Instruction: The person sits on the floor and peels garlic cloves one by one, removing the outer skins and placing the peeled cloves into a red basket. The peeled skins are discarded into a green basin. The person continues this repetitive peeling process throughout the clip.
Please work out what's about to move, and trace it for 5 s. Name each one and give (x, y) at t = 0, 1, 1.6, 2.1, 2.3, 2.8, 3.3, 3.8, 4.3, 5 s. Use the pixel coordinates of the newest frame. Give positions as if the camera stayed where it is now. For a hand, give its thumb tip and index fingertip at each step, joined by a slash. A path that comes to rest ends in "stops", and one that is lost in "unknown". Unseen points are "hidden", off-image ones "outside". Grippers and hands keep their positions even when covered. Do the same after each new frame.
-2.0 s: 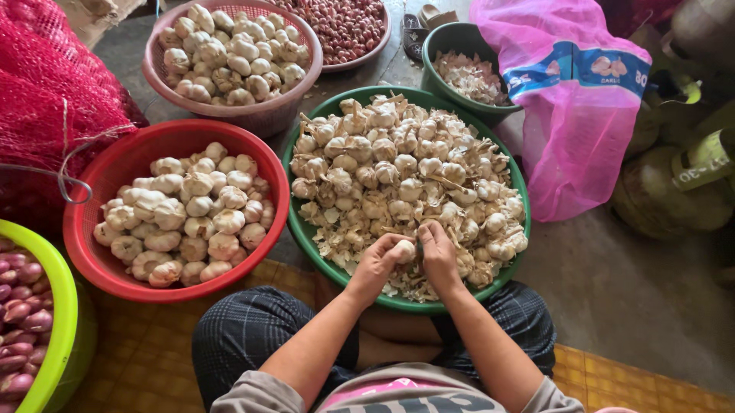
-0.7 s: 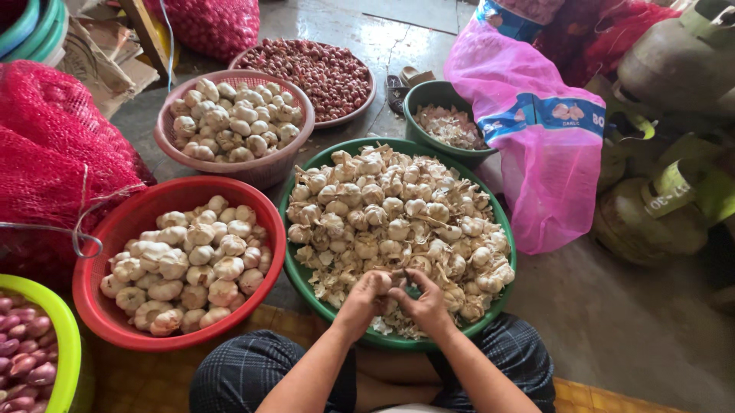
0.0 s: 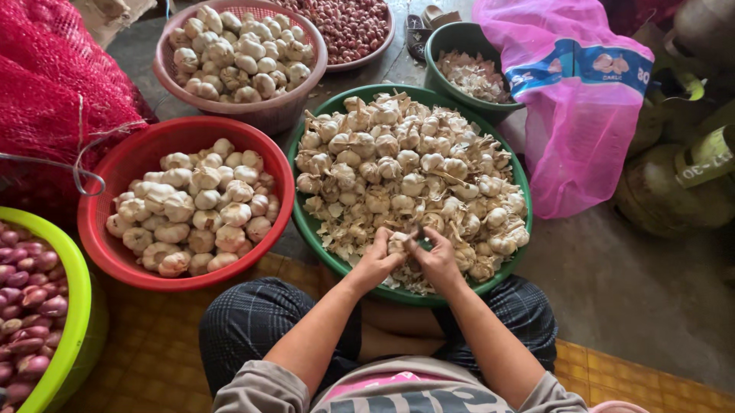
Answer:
small knife with teal handle: (421, 239) (421, 244) (463, 182) (452, 208) (455, 195) (404, 231) (416, 230) (427, 229) (416, 245) (426, 236)
white garlic bulb: (399, 243) (388, 229) (192, 264) stops
garlic bulb with long dry stem: hidden hidden hidden (382, 223) (392, 234) (387, 235) (391, 236) (422, 256) (388, 236) (392, 233)
left hand: (407, 252)/(398, 237) (388, 231)/(388, 219) (354, 215)/(345, 195) (397, 233)/(386, 209) (404, 247)/(397, 229) (383, 226)/(394, 231) (400, 241)/(392, 228) (421, 263)/(420, 250) (393, 235)/(395, 230) (394, 237)/(392, 225)
right hand: (405, 239)/(405, 233) (408, 249)/(409, 239) (458, 175)/(461, 170) (434, 213)/(432, 200) (435, 202)/(434, 190) (405, 241)/(403, 220) (406, 236)/(404, 231) (433, 214)/(425, 218) (397, 246)/(398, 236) (406, 238)/(409, 236)

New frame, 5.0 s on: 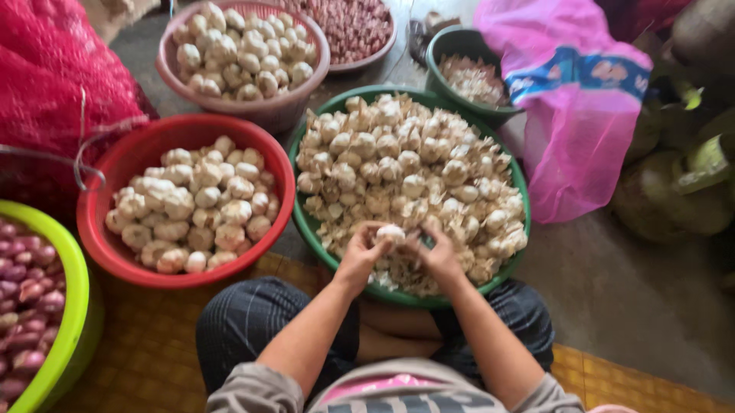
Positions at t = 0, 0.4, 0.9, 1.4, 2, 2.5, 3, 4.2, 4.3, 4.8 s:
small knife with teal handle: (425, 239) (410, 250) (421, 237) (417, 242) (422, 242) (422, 239) (424, 238) (419, 246) (419, 245) hidden
left hand: (392, 239)/(390, 227) (394, 238)/(389, 238) (388, 228)/(393, 233) (386, 224)/(394, 223) (375, 224)/(390, 220) (382, 225)/(394, 229) (379, 228)/(394, 231) (380, 222)/(401, 248) (388, 229)/(402, 246) (375, 227)/(393, 232)
right hand: (405, 240)/(408, 238) (393, 249)/(399, 246) (404, 228)/(404, 231) (401, 243)/(404, 235) (401, 241)/(406, 229) (404, 236)/(409, 221) (404, 233)/(410, 228) (398, 251)/(404, 243) (399, 246)/(403, 240) (404, 247)/(397, 237)

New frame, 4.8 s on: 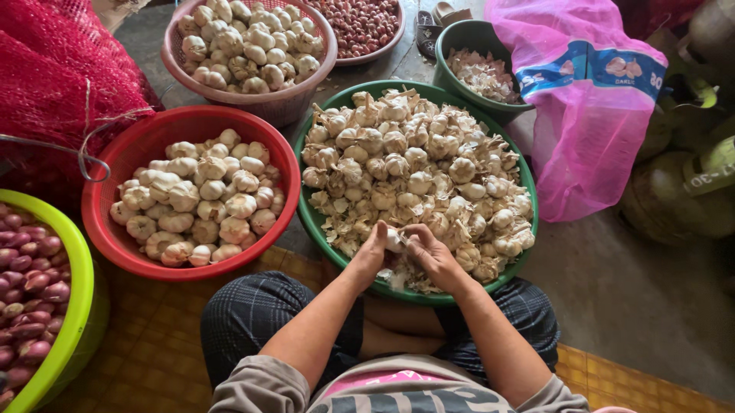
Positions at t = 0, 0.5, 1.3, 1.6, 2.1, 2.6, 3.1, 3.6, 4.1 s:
small knife with teal handle: hidden hidden hidden hidden (448, 257) (456, 243) (464, 228) (428, 249) (442, 235)
garlic bulb with long dry stem: (393, 240) (394, 235) (205, 231) stops
garlic bulb with dry stem: hidden hidden hidden hidden hidden hidden (363, 222) (352, 214) (388, 237)
left hand: (380, 222)/(397, 228) (383, 218)/(404, 235) (350, 199)/(342, 186) (412, 296)/(409, 287) (405, 280)/(401, 270) (396, 259)/(398, 244) (367, 213)/(368, 208) (352, 210)/(353, 199) (398, 239)/(398, 227)
right hand: (409, 243)/(402, 233) (414, 242)/(414, 226) (440, 232)/(446, 212) (442, 236)/(446, 221) (440, 266)/(437, 241) (435, 276)/(434, 245) (450, 234)/(445, 219) (431, 257)/(420, 234) (419, 237)/(422, 222)

